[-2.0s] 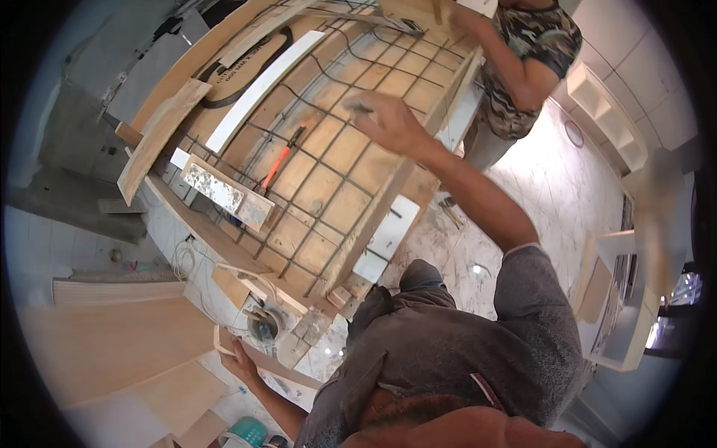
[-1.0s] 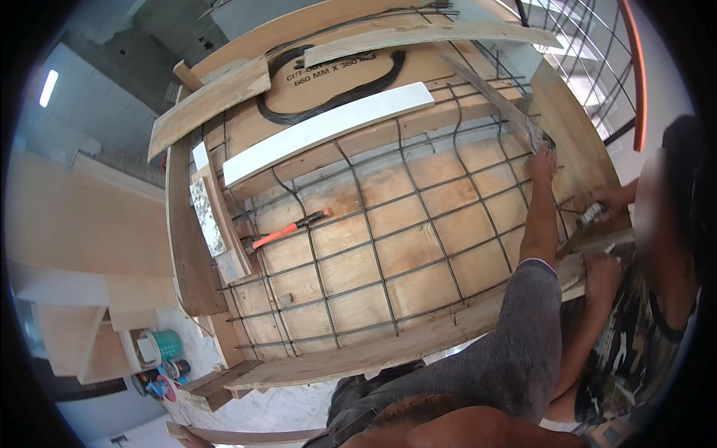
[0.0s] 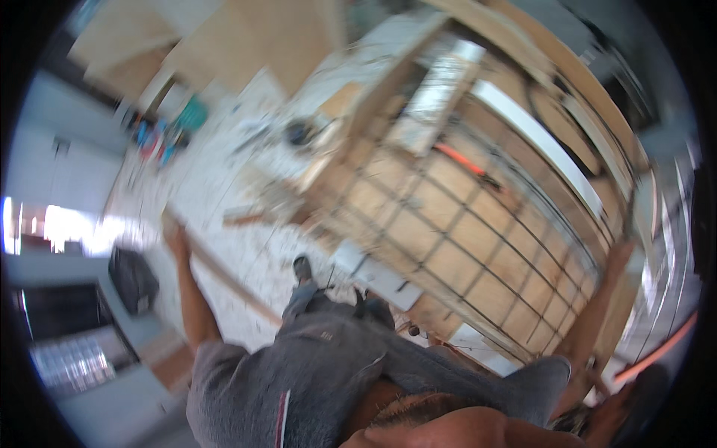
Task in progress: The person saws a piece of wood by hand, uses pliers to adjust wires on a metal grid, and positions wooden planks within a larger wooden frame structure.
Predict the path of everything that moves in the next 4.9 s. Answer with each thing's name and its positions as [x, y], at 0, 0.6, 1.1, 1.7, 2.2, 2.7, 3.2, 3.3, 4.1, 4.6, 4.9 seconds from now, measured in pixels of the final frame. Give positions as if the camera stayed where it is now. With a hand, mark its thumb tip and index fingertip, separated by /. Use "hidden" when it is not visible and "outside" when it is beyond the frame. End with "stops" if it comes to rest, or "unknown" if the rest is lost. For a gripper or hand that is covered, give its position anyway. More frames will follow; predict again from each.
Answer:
white-faced wooden plank: [224, 274] [180, 242] [172, 249] [151, 247] [133, 220] [140, 235] [217, 213] stops
hand saw: [630, 213] [187, 116] [230, 165] [248, 181] [243, 273] [252, 235] [260, 212] [262, 212] [259, 219] [246, 234] [241, 235]
left hand: [175, 222]/[167, 221] [183, 242]/[176, 235] [174, 248]/[170, 245] [151, 229]/[150, 229] [134, 223]/[134, 217] [173, 225]/[176, 215] [246, 219]/[250, 211] [249, 218]/[253, 211] [255, 226]/[256, 214] [255, 217]/[256, 215] [254, 214]/[254, 213]
right hand: [623, 235]/[633, 234] [244, 161]/[266, 138] [254, 175]/[264, 173] [263, 193]/[281, 189] [246, 288]/[255, 294] [256, 256]/[265, 255] [269, 235]/[277, 231] [275, 235]/[282, 231] [261, 247]/[262, 242] [244, 259]/[247, 258] [238, 260]/[241, 260]

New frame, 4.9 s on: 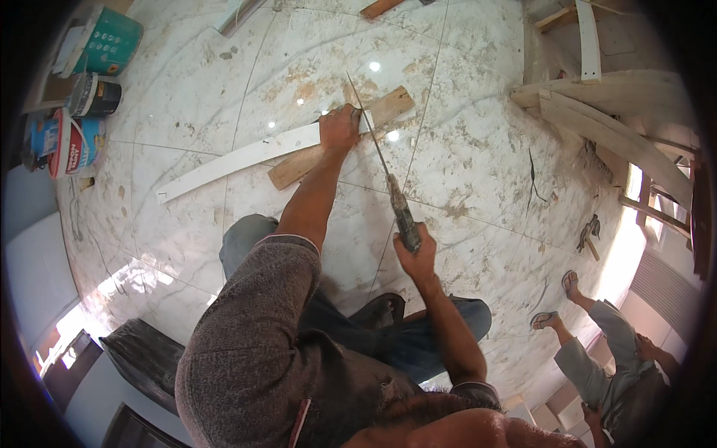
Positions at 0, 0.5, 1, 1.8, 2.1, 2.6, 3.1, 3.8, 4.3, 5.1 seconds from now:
hand saw: [384, 166] [379, 174] [378, 163] [373, 155] [384, 193] [374, 148] [372, 147] [379, 156] [372, 143] [372, 141]
right hand: [396, 236]/[405, 232] [387, 243]/[402, 212] [391, 233]/[403, 203] [385, 228]/[398, 200] [394, 266]/[407, 238] [386, 228]/[397, 197] [385, 220]/[397, 188] [386, 229]/[402, 196] [378, 213]/[393, 180] [381, 213]/[393, 182]

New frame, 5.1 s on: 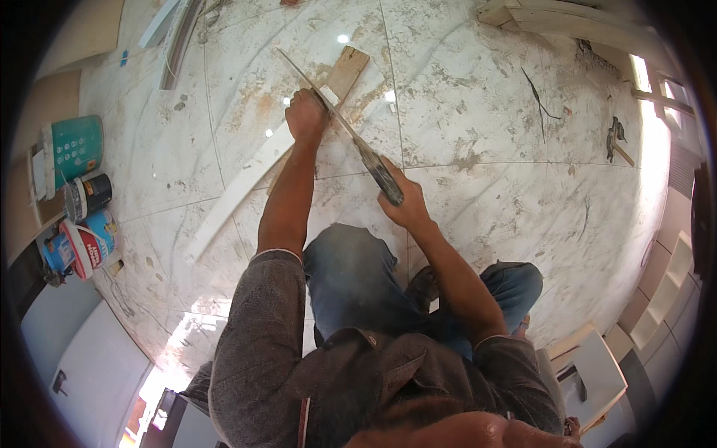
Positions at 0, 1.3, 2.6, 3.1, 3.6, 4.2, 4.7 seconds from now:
white-faced wooden plank: [253, 171] [251, 168] [252, 168] [249, 163] [252, 164] [249, 153] [255, 158]
hand saw: [346, 127] [368, 155] [388, 174] [387, 171] [367, 138] [369, 147] [390, 176]
left hand: [317, 95]/[310, 98] [318, 93]/[312, 98] [319, 91]/[313, 94] [322, 88]/[315, 93] [323, 92]/[315, 94] [323, 87]/[316, 94] [329, 85]/[322, 90]
right hand: [384, 196]/[386, 159] [405, 218]/[405, 183] [426, 243]/[429, 211] [417, 231]/[422, 201] [400, 202]/[404, 171] [400, 217]/[403, 183] [420, 241]/[426, 210]

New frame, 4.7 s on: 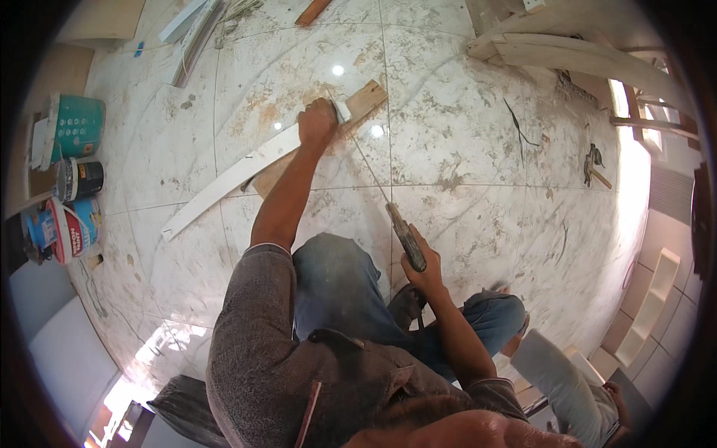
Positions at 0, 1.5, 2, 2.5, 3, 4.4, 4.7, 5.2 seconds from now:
hand saw: [381, 190] [392, 181] [388, 171] [372, 142] [369, 135] [387, 165] [376, 149] [410, 107]
left hand: [331, 105]/[324, 109] [337, 104]/[328, 110] [338, 105]/[330, 109] [340, 102]/[331, 107] [335, 100]/[326, 106] [333, 96]/[325, 102] [336, 96]/[328, 102] [342, 98]/[336, 96]
right hand: [406, 253]/[412, 223] [414, 252]/[419, 222] [412, 248]/[419, 218] [395, 209]/[400, 181] [391, 204]/[396, 176] [416, 229]/[418, 199] [401, 216]/[405, 187] [438, 171]/[448, 147]

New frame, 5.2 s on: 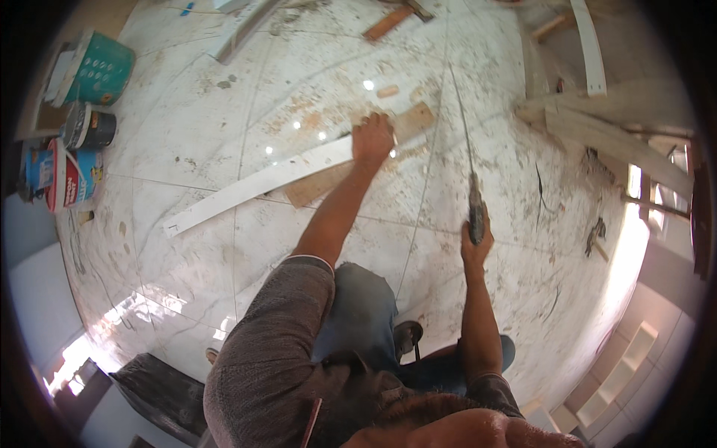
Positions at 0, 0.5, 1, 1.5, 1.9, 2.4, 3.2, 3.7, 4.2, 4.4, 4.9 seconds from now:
white-faced wooden plank: [280, 174] [276, 183] [288, 177] [280, 173] [323, 202] [332, 179] [297, 294] [305, 312] [267, 355] [245, 402] [166, 418]
white metal rail with angled piece: [243, 28] [243, 28] [243, 28] [243, 28] [243, 28] [243, 28] [243, 28] [245, 17] [125, 69] [42, 123] [41, 140]
left hand: [389, 126]/[383, 122] [407, 148]/[403, 135] [390, 153]/[394, 125] [265, 207]/[256, 181] [298, 228]/[293, 181] [303, 219]/[295, 192] [288, 317]/[281, 306] [296, 345]/[287, 335] [267, 384]/[262, 375] [256, 432]/[260, 422] outside/[217, 447]
right hand: [466, 223]/[481, 203] [490, 228]/[494, 201] [463, 275]/[464, 267] [350, 162]/[339, 137] [412, 183]/[397, 157] [386, 135]/[363, 117] [239, 42]/[244, 48] [238, 37]/[240, 38] [178, 54]/[178, 55] [112, 58]/[113, 68] [107, 83]/[119, 76]

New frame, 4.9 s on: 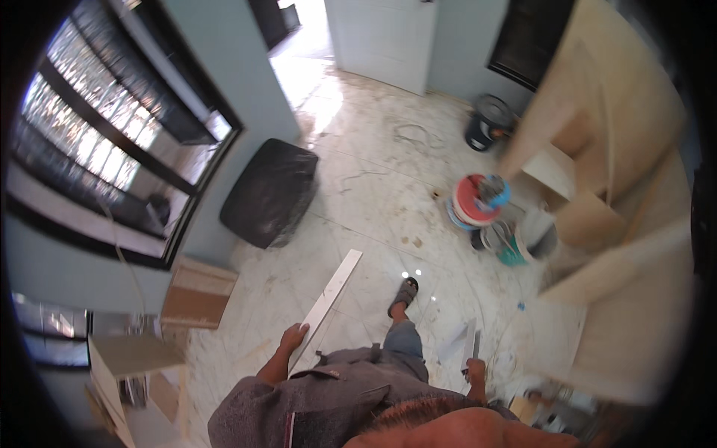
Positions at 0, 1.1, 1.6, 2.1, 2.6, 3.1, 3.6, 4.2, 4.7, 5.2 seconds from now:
white-faced wooden plank: [323, 305] [344, 127] [345, 134] [356, 92] [362, 93] [376, 89] [396, 73] [450, 94] [412, 165] [412, 286]
white metal rail with angled piece: [469, 345] [463, 141] [460, 87] [460, 75] [466, 98] [466, 108] stops
left hand: [306, 327]/[300, 328] [336, 135]/[328, 143] [342, 141]/[331, 153] [354, 89]/[345, 100] [358, 82]/[350, 88] [375, 76]/[364, 81] [384, 64]/[380, 68] [426, 71]/[432, 74] [418, 143]/[426, 148] [428, 254]/[436, 268]
right hand: [467, 361]/[466, 364] [460, 162]/[458, 165] [452, 102]/[451, 104] [453, 87]/[451, 89] [455, 106]/[455, 109] [447, 114]/[449, 119] [442, 130]/[445, 135] [468, 102]/[472, 115] [400, 178]/[396, 181] [400, 286]/[398, 283]

